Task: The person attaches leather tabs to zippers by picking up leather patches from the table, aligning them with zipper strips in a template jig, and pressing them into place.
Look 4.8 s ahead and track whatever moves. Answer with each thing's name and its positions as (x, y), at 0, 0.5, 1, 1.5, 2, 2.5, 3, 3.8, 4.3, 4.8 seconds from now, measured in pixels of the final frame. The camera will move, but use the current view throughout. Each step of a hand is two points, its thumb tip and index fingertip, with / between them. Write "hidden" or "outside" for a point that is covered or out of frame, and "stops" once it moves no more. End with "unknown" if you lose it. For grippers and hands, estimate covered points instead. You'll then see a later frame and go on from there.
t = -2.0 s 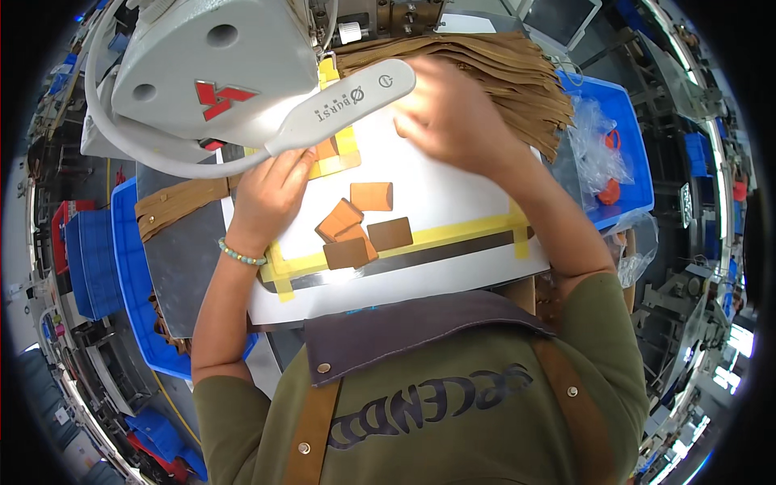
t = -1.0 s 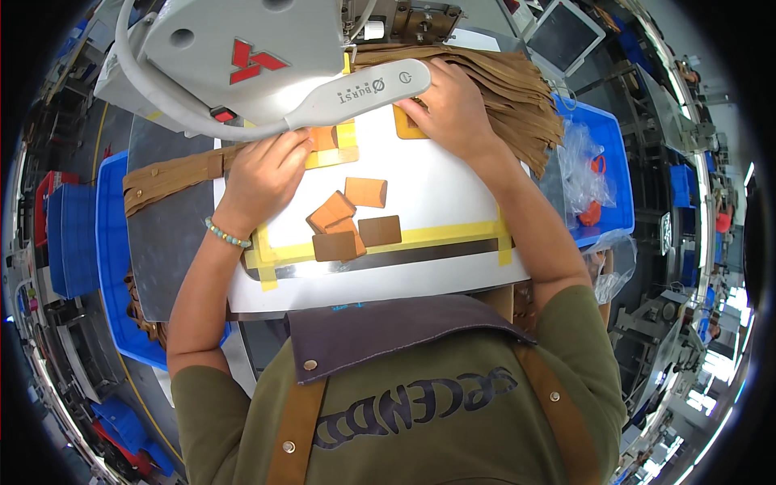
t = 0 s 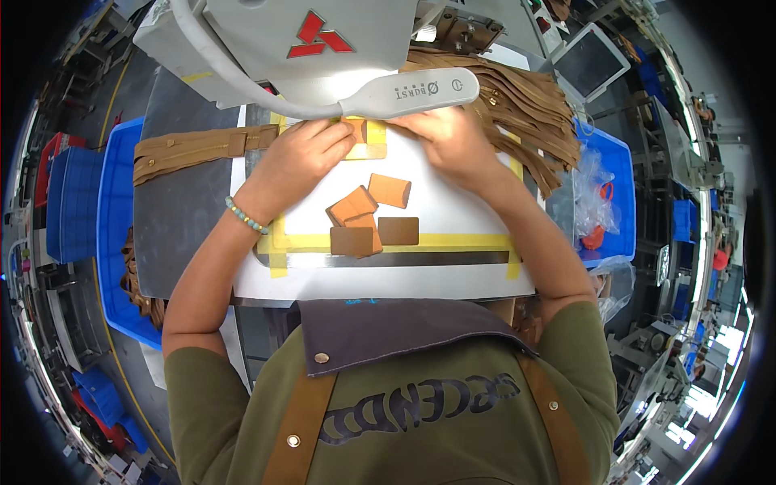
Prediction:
brown zipper strip: (479, 125) (477, 129) (472, 132) (478, 136) (472, 140) (452, 146) (461, 141) (466, 142) (465, 141) (448, 142)
right hand: (416, 125)/(392, 117) (398, 139)/(373, 130) (395, 147)/(373, 134) (394, 134)/(374, 122) (417, 136)/(403, 131) (401, 136)/(384, 124) (401, 147)/(373, 131) (395, 147)/(376, 129) (394, 149)/(371, 130) (399, 138)/(383, 124)

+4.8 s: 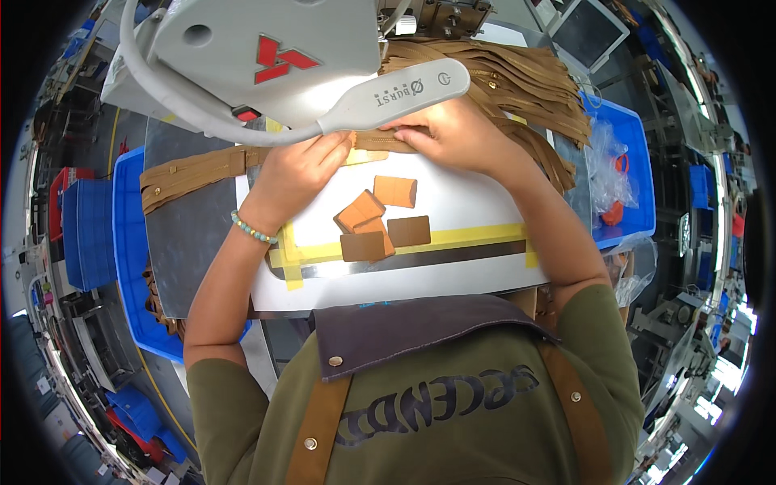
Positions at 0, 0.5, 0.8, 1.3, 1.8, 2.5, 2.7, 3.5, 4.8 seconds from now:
brown zipper strip: (451, 133) (439, 128) (445, 127) (439, 130) (436, 130) (431, 135) stops
left hand: (331, 157)/(341, 145) (350, 169)/(352, 145) (349, 168)/(349, 146) (348, 168)/(348, 146) (351, 169)/(350, 147) (352, 171)/(351, 147) (346, 169)/(345, 146) (345, 172)/(352, 148) (338, 173)/(353, 153)
right hand: (399, 135)/(381, 123) (421, 130)/(398, 101) (494, 129)/(475, 105) (471, 114)/(462, 98) (417, 128)/(405, 117) (414, 152)/(391, 143) (406, 160)/(382, 154) (409, 161)/(385, 154) (406, 158)/(379, 147)

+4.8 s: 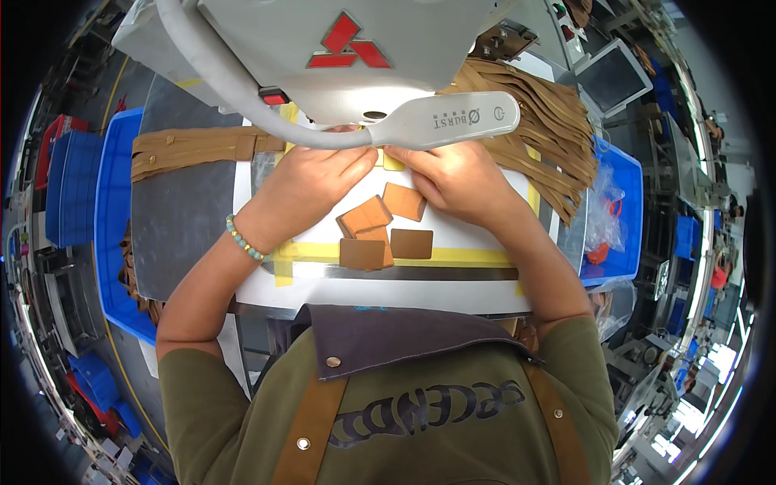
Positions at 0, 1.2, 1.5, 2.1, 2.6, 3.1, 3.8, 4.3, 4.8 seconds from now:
brown zipper strip: (452, 153) (456, 150) (455, 146) (456, 138) (457, 149) (441, 225) (389, 229) (168, 138) (173, 135)
orange-backed leather tab: hidden hidden hidden hidden (372, 139) (370, 136) (372, 136) (280, 114) (253, 111)
left hand: (349, 173)/(368, 155) (346, 165)/(362, 146) (339, 160)/(343, 132) (334, 156)/(339, 132) (351, 164)/(354, 141) (370, 184)/(384, 155) (370, 194)/(382, 161) (91, 140)/(123, 123) (131, 140)/(119, 150)
right hand: (420, 171)/(396, 154) (414, 167)/(404, 151) (413, 164)/(401, 143) (424, 143)/(424, 126) (420, 161)/(432, 152) (410, 180)/(432, 167) (385, 255)/(400, 238) unknown

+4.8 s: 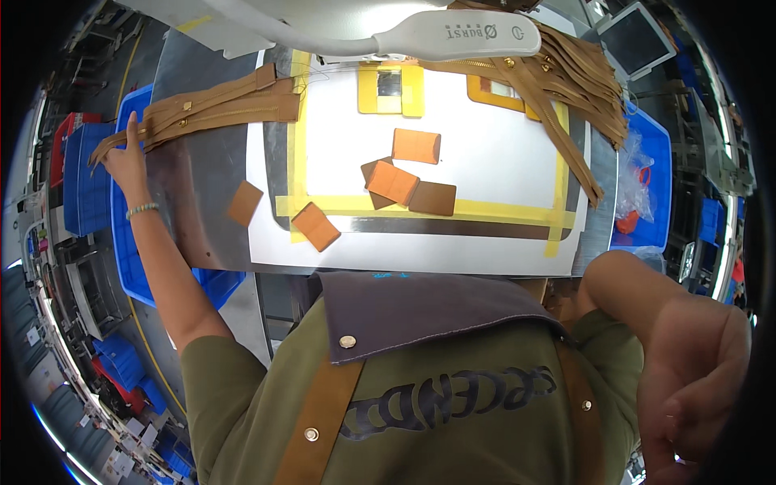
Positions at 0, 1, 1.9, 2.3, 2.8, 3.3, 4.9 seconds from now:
brown zipper strip: (182, 107) (196, 100) stops
orange-backed leather tab: (416, 145) (411, 161) (414, 165) (412, 172) (380, 110) (373, 90) (361, 96)
brown leather tab: (433, 198) (435, 191) (430, 203) (440, 195) (454, 185) stops
orange-backed leather tab: (315, 227) hidden (384, 209) stops
orange-backed leather tab: (393, 183) (402, 191) (417, 206) (424, 209) (420, 171) stops
yellow jig flap: (412, 91) (412, 91) (412, 91) (412, 91) (415, 77) hidden (418, 14)
left hand: (138, 117)/(127, 129) (402, 235)/(412, 138) (393, 174)/(407, 154) (390, 200)/(421, 185) (344, 129)/(363, 105) (354, 103)/(373, 89) (334, 103)/(353, 85)

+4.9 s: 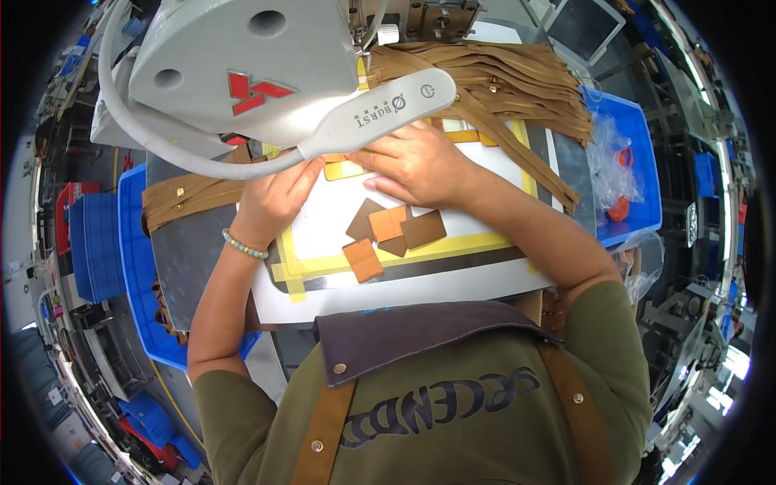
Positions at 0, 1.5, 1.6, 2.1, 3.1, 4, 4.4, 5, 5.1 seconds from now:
brown zipper strip: (492, 127) (482, 99) (450, 123) (446, 129) (441, 134) stops
orange-backed leather tab: (333, 156) (346, 148) (341, 151) (346, 151) (354, 150) (355, 152) (350, 152) hidden hidden
yellow jig flap: (361, 73) (361, 73) (361, 73) (361, 73) (361, 73) (374, 157) stops
left hand: (307, 173)/(319, 154) (331, 169)/(330, 153) (330, 169)/(330, 154) (343, 182)/(346, 157) (346, 182)/(346, 157) (348, 183)/(346, 157) (336, 184)/(330, 153) (350, 184)/(348, 156) (351, 183)/(348, 157)
right hand: (370, 181)/(359, 156) (453, 65)/(442, 65) (404, 113)/(397, 105) (396, 128)/(392, 121) (398, 140)/(393, 133) (401, 152)/(386, 147) (400, 160)/(386, 157) stops

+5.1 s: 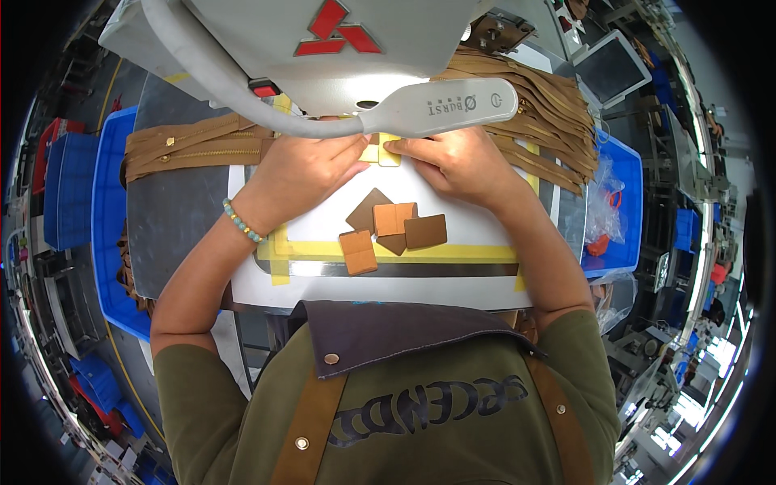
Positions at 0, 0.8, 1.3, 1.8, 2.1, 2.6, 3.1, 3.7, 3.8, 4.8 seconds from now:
brown zipper strip: (453, 144) (453, 145) (452, 144) (454, 144) (452, 142) (448, 137) (453, 127) (459, 120) (457, 134) (190, 152)
orange-backed leather tab: hidden hidden hidden hidden hidden hidden hidden hidden (369, 128) (325, 150)
left hand: (359, 169)/(362, 141) (338, 167)/(359, 146) (339, 162)/(359, 145) (339, 161)/(359, 142) (340, 161)/(356, 146) (338, 156)/(350, 138) (328, 145)/(323, 124) (328, 147)/(328, 137) (335, 161)/(341, 152) (191, 119)/(194, 123)
right hand: (415, 156)/(400, 150) (405, 155)/(386, 141) (415, 156)/(395, 145) (421, 164)/(410, 156) (421, 168)/(411, 159) (419, 165)/(399, 151) (429, 162)/(413, 134) (437, 131)/(431, 114) (431, 132)/(427, 115) (428, 296)/(411, 279)

